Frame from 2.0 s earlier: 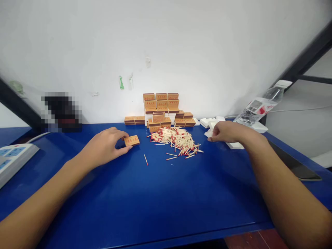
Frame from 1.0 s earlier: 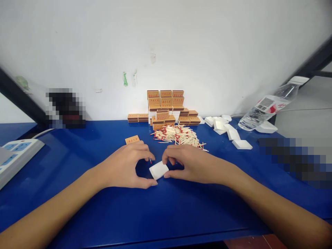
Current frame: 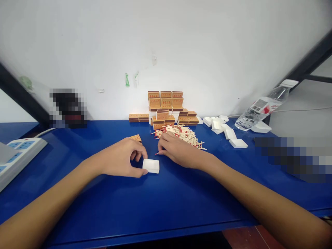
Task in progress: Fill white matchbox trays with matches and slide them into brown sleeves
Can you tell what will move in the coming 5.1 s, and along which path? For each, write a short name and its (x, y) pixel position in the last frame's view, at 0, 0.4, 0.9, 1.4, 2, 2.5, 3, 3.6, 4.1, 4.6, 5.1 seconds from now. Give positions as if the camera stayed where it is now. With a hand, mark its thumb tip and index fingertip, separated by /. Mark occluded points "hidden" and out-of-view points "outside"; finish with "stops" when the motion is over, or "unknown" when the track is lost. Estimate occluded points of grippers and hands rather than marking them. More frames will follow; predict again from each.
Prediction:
white matchbox tray: (151, 166) (158, 163) (161, 163) (161, 162) (161, 161) (162, 159) (161, 159) stops
left hand: (146, 172)/(145, 165) (158, 178)/(150, 168) (158, 168)/(162, 158) (160, 169)/(154, 159) (161, 170)/(154, 159) (160, 166)/(157, 157) (159, 166)/(155, 158) stops
right hand: (158, 151)/(161, 153) (169, 142)/(172, 145) (165, 149)/(167, 150) (165, 155)/(165, 157) (167, 154)/(170, 156) (176, 151)/(177, 152) (168, 148)/(171, 154) (194, 154)/(189, 148) (189, 148)/(188, 142) (183, 147)/(187, 147) (190, 146)/(192, 145)

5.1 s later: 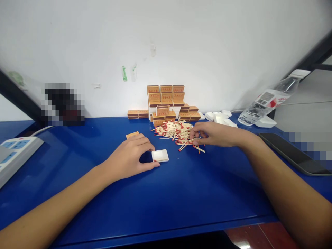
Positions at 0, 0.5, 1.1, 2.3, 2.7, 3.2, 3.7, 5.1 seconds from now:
small bunch of matches: (193, 140) (187, 140) (164, 159) (163, 160) (163, 160) (162, 161) (164, 162) hidden
right hand: (192, 143)/(194, 143) (185, 142)/(190, 142) (168, 156)/(166, 154) (167, 159)/(170, 162) (167, 156)/(166, 159) (165, 159)/(169, 161) (168, 156)/(168, 159) (181, 150)/(183, 151)

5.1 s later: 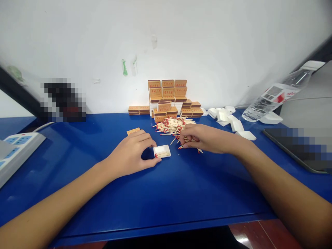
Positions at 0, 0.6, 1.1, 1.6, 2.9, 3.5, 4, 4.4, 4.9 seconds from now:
right hand: (182, 146)/(184, 147) (170, 148)/(175, 151) (185, 138)/(187, 140) (180, 141)/(185, 145) (182, 137)/(181, 140) (192, 151)/(195, 151) (178, 140)/(176, 139) (164, 146)/(168, 147) (168, 149)/(166, 152)

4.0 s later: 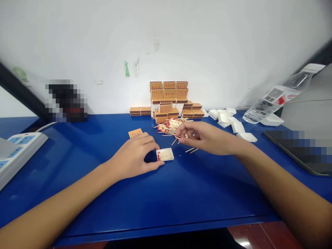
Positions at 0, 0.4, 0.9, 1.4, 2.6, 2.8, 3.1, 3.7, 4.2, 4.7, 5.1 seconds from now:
right hand: (179, 141)/(177, 139) (165, 146)/(169, 147) (169, 149)/(167, 152) (187, 146)/(187, 148) (188, 149)/(193, 151) (179, 150)/(182, 151) (172, 147)/(174, 151) (178, 142)/(182, 145) (165, 147)/(167, 148) (181, 142)/(180, 143) (179, 142)/(180, 144)

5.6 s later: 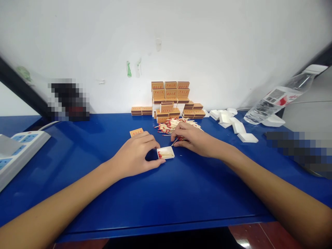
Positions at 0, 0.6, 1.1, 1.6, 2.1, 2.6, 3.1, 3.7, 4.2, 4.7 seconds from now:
red-tipped match: hidden (192, 160) (192, 160) (192, 160) (192, 160) (192, 160) (192, 160) (177, 153) hidden hidden
right hand: (174, 143)/(173, 144) (174, 143)/(175, 146) (175, 141)/(177, 145) (174, 136)/(171, 139) (168, 136)/(170, 140) (165, 143)/(167, 145) (173, 141)/(173, 145) (179, 154)/(183, 157) (195, 147)/(195, 147) (194, 148)/(194, 152)

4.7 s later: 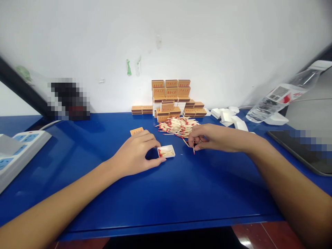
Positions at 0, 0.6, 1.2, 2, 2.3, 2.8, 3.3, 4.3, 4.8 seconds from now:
white matchbox tray: (167, 151) (167, 153) (167, 152) (167, 154) (167, 156) (167, 158) stops
left hand: (165, 158)/(160, 151) (166, 159)/(161, 152) (165, 158)/(160, 151) (166, 160)/(160, 153) (166, 163)/(160, 155) (167, 164)/(162, 156) stops
right hand: (195, 147)/(195, 151) (173, 148)/(176, 150) (177, 141)/(183, 146) (171, 150)/(172, 153) (171, 153)/(173, 155) (169, 153)/(170, 154) (169, 156)/(172, 159) (171, 159)/(170, 164) (171, 159)/(170, 164)

